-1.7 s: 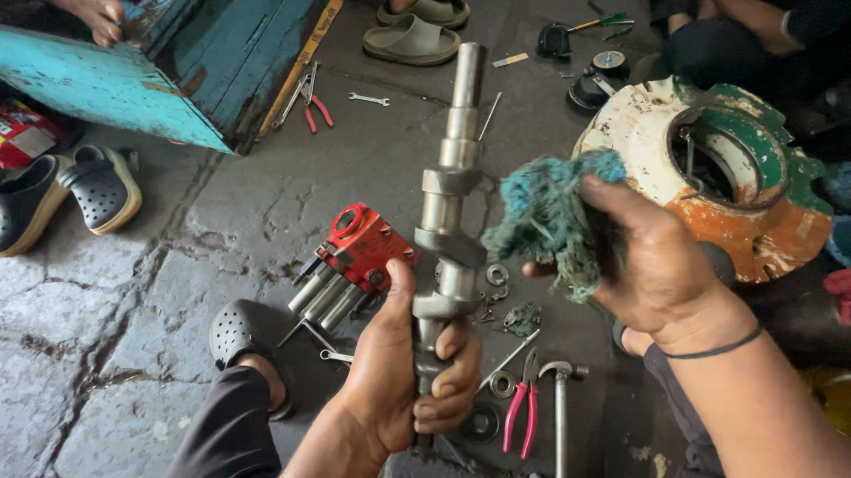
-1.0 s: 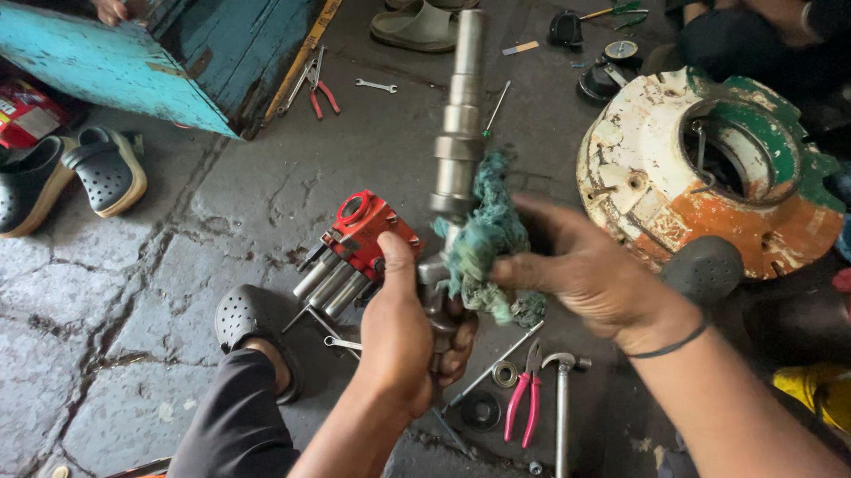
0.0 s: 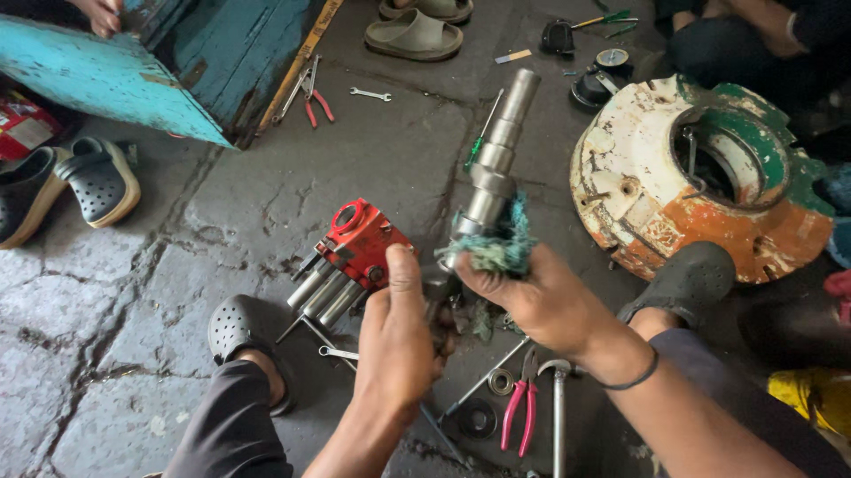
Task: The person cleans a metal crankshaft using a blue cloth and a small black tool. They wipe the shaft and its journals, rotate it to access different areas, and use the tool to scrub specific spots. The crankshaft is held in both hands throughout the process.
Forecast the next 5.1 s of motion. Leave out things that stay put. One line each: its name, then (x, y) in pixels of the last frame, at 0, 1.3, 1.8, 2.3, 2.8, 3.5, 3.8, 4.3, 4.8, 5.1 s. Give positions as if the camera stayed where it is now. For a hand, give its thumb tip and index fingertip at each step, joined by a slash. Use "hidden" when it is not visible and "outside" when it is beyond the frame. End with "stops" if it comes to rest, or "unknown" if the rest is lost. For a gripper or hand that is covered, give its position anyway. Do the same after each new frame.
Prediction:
steel crankshaft: (472, 236) (376, 210) (246, 236) (389, 246) (421, 240) (454, 248) (449, 238) (453, 255) (458, 251) (460, 246)
frayed blue cloth: (495, 255) (485, 288) (478, 467) hidden hidden hidden hidden hidden hidden hidden
small black abrasive piece: hidden hidden hidden hidden (574, 287) (575, 259) (567, 238) (489, 251) (519, 237) (515, 247)
left hand: (390, 254)/(441, 311) (410, 294)/(404, 323) (345, 269)/(340, 327) (455, 306)/(472, 319) (493, 335)/(516, 335) (507, 309)/(526, 309) (491, 305)/(502, 306) (490, 332)/(498, 317) (479, 331)/(490, 317) (488, 311)/(486, 318)
right hand: (467, 273)/(461, 276) (520, 317)/(491, 260) outside/(490, 451) (445, 415)/(444, 393) (551, 296)/(574, 263) (567, 274)/(558, 238) (561, 254)/(558, 226) (501, 272)/(498, 256) (503, 256)/(498, 238) (507, 259)/(498, 242)

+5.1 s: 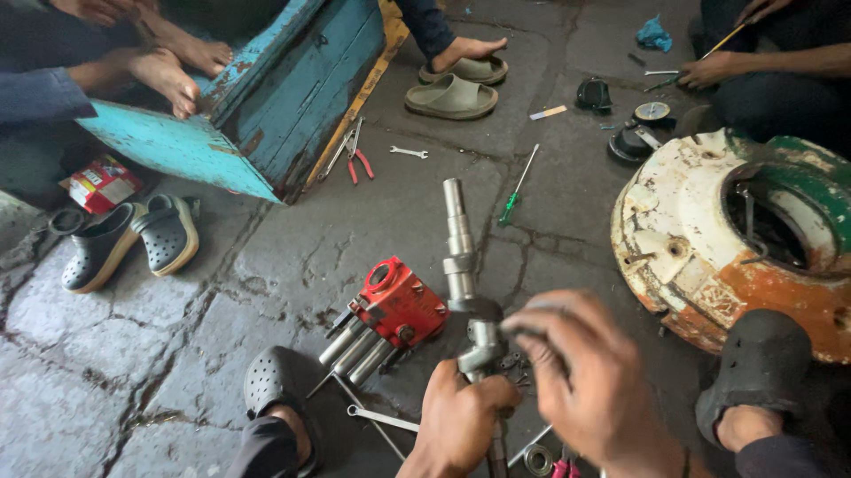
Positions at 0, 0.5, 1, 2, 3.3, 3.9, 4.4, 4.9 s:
steel crankshaft: (477, 316) (473, 318) (504, 333) (472, 333) (456, 317) (477, 321) (451, 339) (463, 343)
small black abrasive piece: (529, 332) (534, 342) (550, 337) (503, 380) (523, 339) (507, 357) (560, 329) (540, 329)
left hand: (507, 392)/(507, 398) (509, 401)/(510, 405) (520, 422)/(506, 426) (498, 387)/(505, 389) (494, 368)/(487, 378) (505, 379)/(487, 374) (517, 412)/(493, 407) (517, 465)/(498, 444)
right hand: (520, 345)/(510, 327) (525, 343)/(512, 324) (539, 351)/(528, 337) (493, 371)/(484, 351) (516, 351)/(511, 334) (496, 360)/(493, 345) (546, 332)/(542, 322) (539, 334)/(538, 317)

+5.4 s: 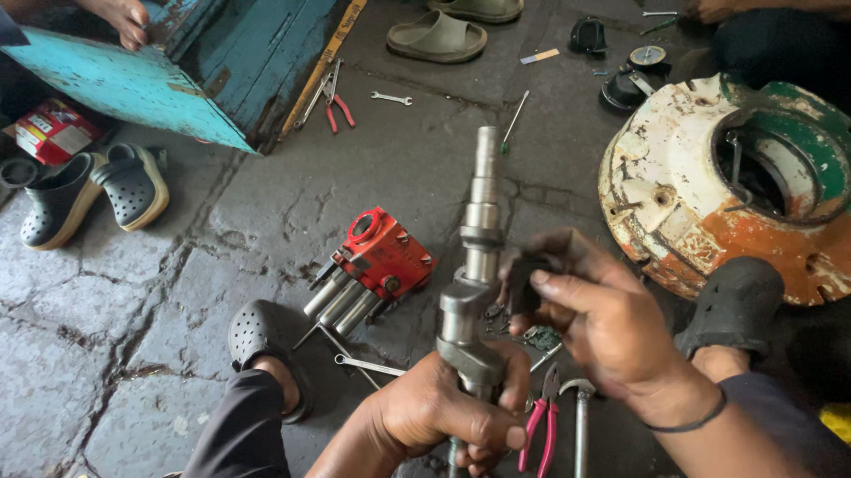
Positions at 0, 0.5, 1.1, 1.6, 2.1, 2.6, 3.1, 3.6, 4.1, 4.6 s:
steel crankshaft: (465, 299) (567, 281) (562, 227) (523, 228) (502, 227) (499, 228) (452, 250) (456, 256) (452, 258) (463, 257)
small black abrasive piece: (528, 281) (590, 283) (599, 263) (556, 268) (536, 267) (524, 256) (559, 282) (561, 278) (576, 273) (576, 280)
left hand: (517, 443)/(496, 410) (464, 323)/(500, 338) (383, 253)/(401, 227) (443, 262)/(444, 219) (440, 264)/(439, 252) (420, 246)/(431, 243) (411, 246)/(424, 231) (401, 236)/(412, 230) (414, 240)/(424, 233) (417, 234)/(426, 245)
right hand: (547, 270)/(525, 254) (610, 214)/(587, 238) (626, 207)/(608, 208) (582, 209)/(565, 220) (562, 210)/(541, 219) (552, 224)/(537, 207) (570, 198)/(517, 242) (559, 220)/(507, 223) (600, 188)/(522, 232) (565, 220)/(516, 233)

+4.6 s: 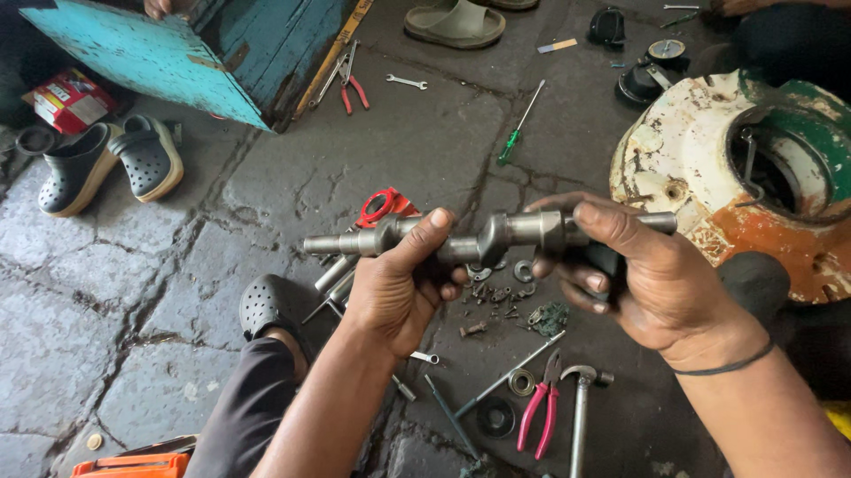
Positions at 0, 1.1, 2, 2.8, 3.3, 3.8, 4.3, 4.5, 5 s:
steel crankshaft: (484, 239) (471, 249) (417, 283) (432, 280) (428, 279) (423, 281) (428, 284) (419, 271) (419, 267)
small black abrasive piece: (598, 266) (594, 279) (534, 296) (483, 313) (478, 308) (471, 334) (493, 293) (491, 269) (472, 305)
left hand: (438, 214)/(445, 227) (463, 226)/(460, 232) (404, 218)/(413, 239) (414, 230)/(437, 247) (410, 230)/(429, 247) (405, 232)/(420, 247) (398, 231)/(414, 243) (394, 222)/(409, 233) (400, 224)/(414, 235)
right hand: (591, 204)/(538, 218) (582, 222)/(558, 233) (539, 303)/(529, 261) (474, 330)/(457, 311) (475, 318)/(456, 307) (491, 329)/(468, 318) (490, 298)/(478, 286) (497, 285)/(487, 257) (499, 309)/(461, 302)

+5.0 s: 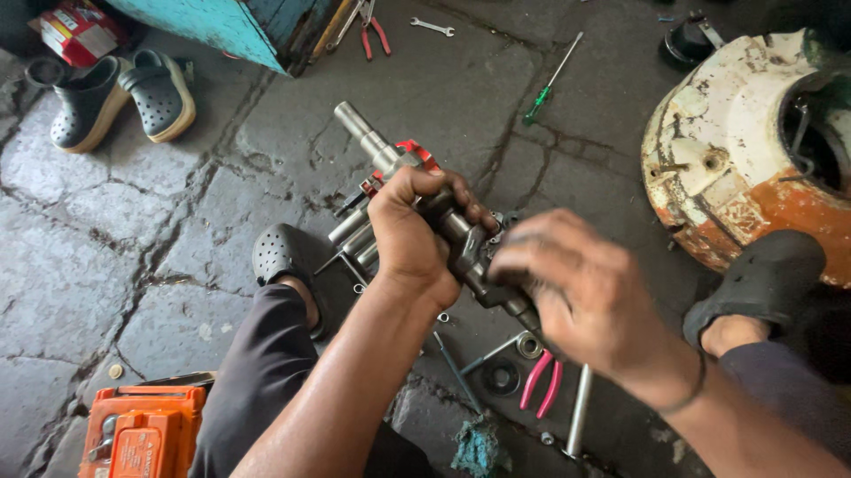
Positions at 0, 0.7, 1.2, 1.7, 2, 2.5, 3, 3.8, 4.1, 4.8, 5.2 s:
steel crankshaft: (449, 226) (446, 228) (449, 229) (444, 237) (438, 237) (441, 240) (439, 239) (443, 234) stops
small black abrasive piece: (509, 270) (500, 282) (500, 264) (493, 269) (488, 270) (492, 274) (492, 273) (508, 271) (521, 264) (536, 253) (500, 268)
left hand: (432, 177)/(446, 190) (429, 167)/(441, 185) (438, 172)/(442, 189) (431, 179)/(443, 201) (427, 180)/(440, 201) (428, 180)/(439, 200) (422, 174)/(440, 205) (409, 159)/(427, 181) (403, 159)/(429, 177) (399, 159)/(440, 197) (413, 169)/(428, 179)
right hand: (537, 275)/(500, 266) (530, 279)/(487, 270) (524, 279)/(493, 276) (522, 298)/(487, 286) (494, 281)/(460, 260) (491, 287)/(461, 265) (504, 280)/(472, 259) (517, 266)/(495, 270) (523, 262)/(510, 265) (531, 265)/(522, 247) (505, 281)/(481, 272)

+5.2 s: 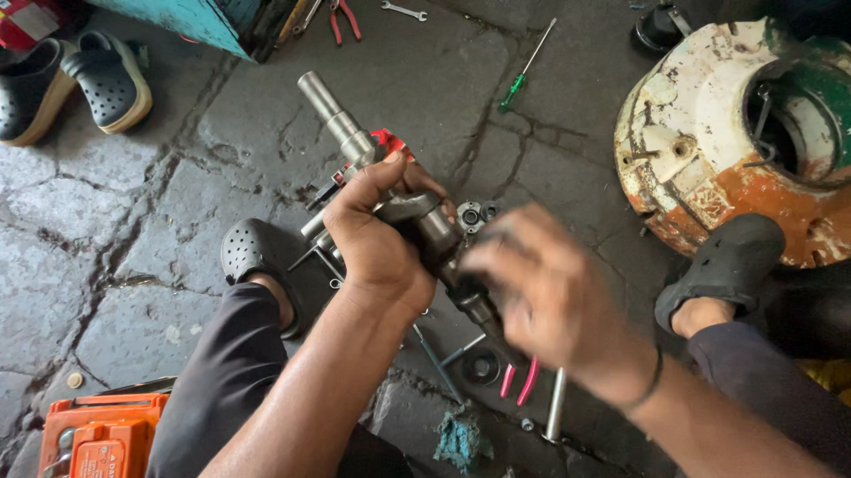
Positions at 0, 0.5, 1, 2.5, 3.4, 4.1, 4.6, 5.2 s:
small black abrasive piece: (481, 260) (472, 270) (487, 268) (483, 252) (480, 268) (472, 284) (474, 279) (473, 275)
left hand: (390, 160)/(406, 170) (383, 163)/(402, 170) (364, 157)/(407, 194) (379, 163)/(405, 190) (375, 166)/(398, 186) (376, 161)/(398, 184) (386, 162)/(408, 186) (371, 158)/(403, 186)
right hand: (486, 273)/(462, 264) (483, 270)/(448, 266) (512, 275)/(487, 260) (499, 268)/(463, 261) (509, 288)/(471, 272) (486, 274)/(454, 264) (500, 288)/(458, 272) (497, 277)/(451, 261)

